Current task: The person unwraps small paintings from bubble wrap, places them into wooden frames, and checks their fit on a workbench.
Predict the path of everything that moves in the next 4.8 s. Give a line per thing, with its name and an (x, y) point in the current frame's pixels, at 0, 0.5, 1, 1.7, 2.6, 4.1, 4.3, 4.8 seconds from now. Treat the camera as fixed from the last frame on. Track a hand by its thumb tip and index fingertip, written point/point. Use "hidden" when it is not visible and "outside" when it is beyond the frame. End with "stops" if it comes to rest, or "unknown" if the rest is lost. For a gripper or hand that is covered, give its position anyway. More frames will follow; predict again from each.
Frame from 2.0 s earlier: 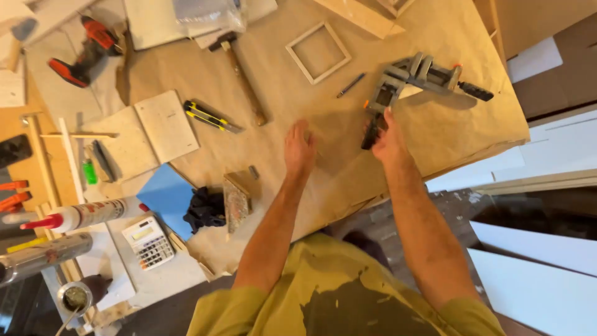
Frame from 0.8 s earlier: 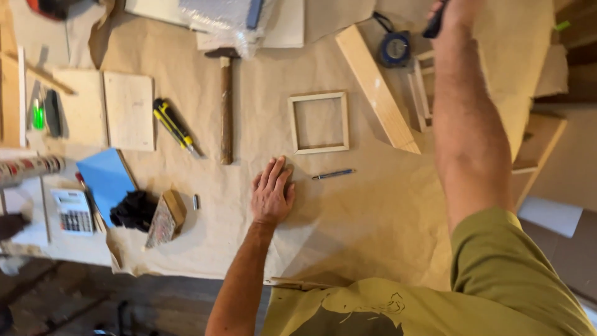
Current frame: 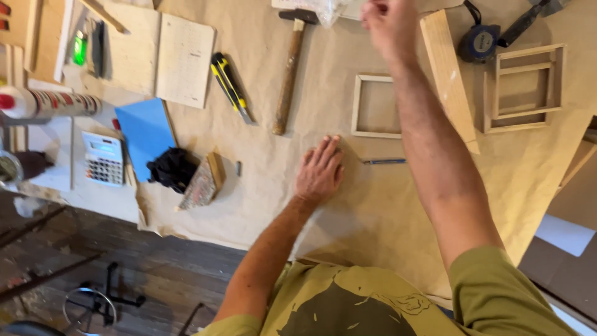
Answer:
wooden-handled hammer: (290, 70) (290, 70) (290, 70) (292, 74) outside hidden hidden hidden
blue-backed painting of woman with flowers: outside outside outside (347, 32) (396, 232) (434, 239) (425, 242) (401, 245)
bubble wrap bag: (325, 7) outside outside (340, 37) (394, 234) (442, 244) (428, 249) (435, 245)
left hand: (343, 166)/(342, 151) (337, 162)/(341, 147) outside (271, 16)/(287, 18) outside (426, 271)/(420, 242) (436, 285)/(424, 246) (408, 294)/(401, 249)
right hand: (376, 7)/(369, 18) outside outside (366, 38)/(377, 36) (406, 254)/(416, 247) (476, 280)/(473, 270) (443, 281)/(449, 270) (456, 288)/(459, 282)

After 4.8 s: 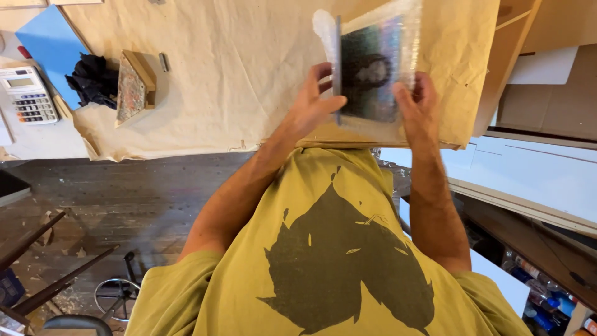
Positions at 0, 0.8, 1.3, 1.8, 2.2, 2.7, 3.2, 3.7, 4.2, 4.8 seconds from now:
blue-backed painting of woman with flowers: (337, 70) (304, 76) (301, 71) (272, 74) (265, 81) (245, 82) (188, 72) (187, 75) (93, 87) (116, 102)
bubble wrap bag: (373, 61) (375, 76) (380, 81) (372, 80) (372, 80) (372, 80) (357, 83) (359, 82) (371, 75) (346, 65)
left hand: (343, 98)/(334, 68) (273, 99)/(277, 83) (262, 94)/(262, 81) (233, 100)/(232, 84) (222, 96)/(224, 87) (204, 97)/(203, 88) (165, 93)/(156, 80) (158, 92)/(156, 82) (65, 130)/(52, 118) (81, 142)/(70, 133)
right hand: (397, 84)/(401, 82) (364, 105)/(387, 73) (343, 162)/(338, 145) (304, 94)/(302, 83) (300, 95)/(298, 86) (289, 101)/(289, 87) (282, 111)/(287, 86) (295, 108)/(306, 86) (274, 89)/(272, 52) (231, 205)/(224, 207)

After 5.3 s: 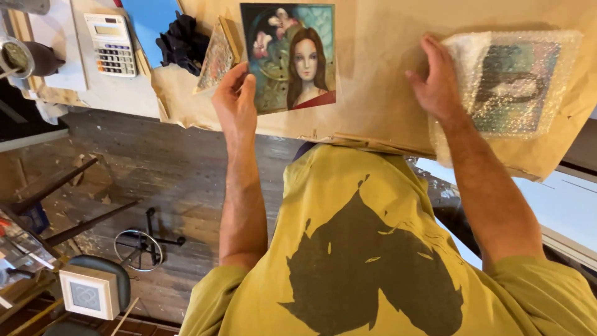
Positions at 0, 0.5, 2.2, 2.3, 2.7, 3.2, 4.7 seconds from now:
blue-backed painting of woman with flowers: (290, 57) (288, 51) (349, 63) stops
bubble wrap bag: (504, 90) (465, 46) stops
left hand: (249, 75)/(247, 65) (253, 67)/(252, 57) (292, 80)/(295, 78) (291, 79)/(294, 77) (291, 79)/(298, 75) (303, 75)/(308, 66) (312, 82)/(316, 62)

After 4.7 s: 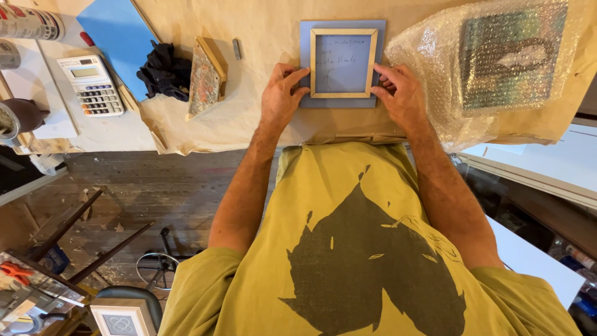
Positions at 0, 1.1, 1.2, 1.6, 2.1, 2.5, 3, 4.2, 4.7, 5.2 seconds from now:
small square wooden frame: (342, 63) (343, 63) (343, 63) (345, 60) (340, 65) (336, 68) (332, 72) (325, 72) (324, 14) (348, 51)
blue-backed painting of woman with flowers: (341, 63) (341, 63) (342, 64) (344, 59) (456, 46) (450, 52) (332, 71) stops
left hand: (307, 90)/(307, 69) (305, 79)/(295, 64) (307, 79)/(295, 64) (310, 75)/(298, 62) (432, 99)/(453, 78) (431, 109)/(446, 93) (302, 84)/(291, 70) (302, 85)/(292, 56) (293, 29)/outside (344, 17)/(341, 19)
right hand: (371, 89)/(374, 66) (376, 78)/(384, 63) (373, 74)/(384, 64) (372, 73)/(382, 63) (413, 55)/(409, 39) (431, 55)/(423, 23) (358, 81)/(369, 71) (349, 78)/(356, 60) (381, 109)/(384, 101) (402, 82)/(392, 74)

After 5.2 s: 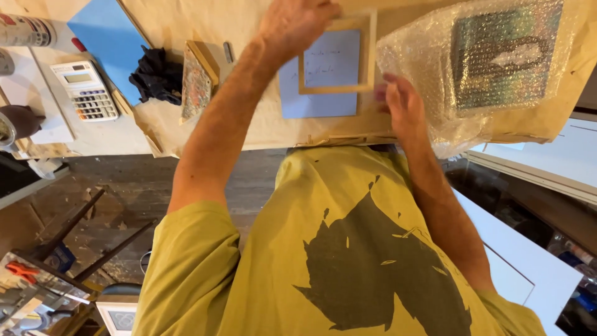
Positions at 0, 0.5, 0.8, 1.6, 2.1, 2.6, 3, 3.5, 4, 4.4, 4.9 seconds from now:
small square wooden frame: (338, 52) (319, 77) (314, 78) (319, 75) stops
left hand: (333, 19)/(330, 20) (282, 89)/(282, 71) (277, 87)/(279, 74) (285, 87)/(287, 72) (285, 90)/(286, 72) stops
right hand: (391, 85)/(383, 76) (346, 82)/(349, 68) (341, 83)/(345, 70) (346, 81)/(349, 66) (347, 81)/(349, 66) (346, 82)/(350, 67) (347, 83)/(349, 67) stops

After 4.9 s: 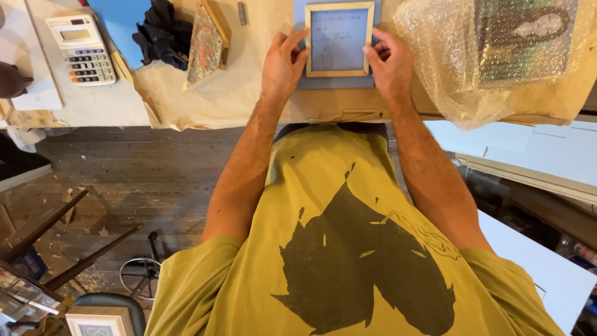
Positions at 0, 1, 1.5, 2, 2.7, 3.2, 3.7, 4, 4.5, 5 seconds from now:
painting of dark-haired woman on teal: (525, 31) (530, 28) outside outside (527, 26) (557, 5) (558, 4) (558, 4) outside (553, 6)
bubble wrap bag: (492, 49) (491, 41) (521, 7) outside (495, 44) (499, 41) (500, 35) (503, 34) (532, 33) (503, 37)
left hand: (306, 52)/(306, 30) (463, 122)/(503, 75) (509, 47)/(551, 12) outside (470, 72)/(458, 45) (412, 105)/(401, 108) (461, 59)/(457, 56) (511, 67)/(509, 58) (504, 44)/(523, 41) (502, 44)/(484, 54)
right hand: (365, 48)/(373, 31) (561, 71)/(567, 74) outside outside (563, 43)/(579, 30) (578, 17)/(594, 3) (530, 75)/(581, 23) (518, 91)/(533, 71) outside outside/(593, 23)

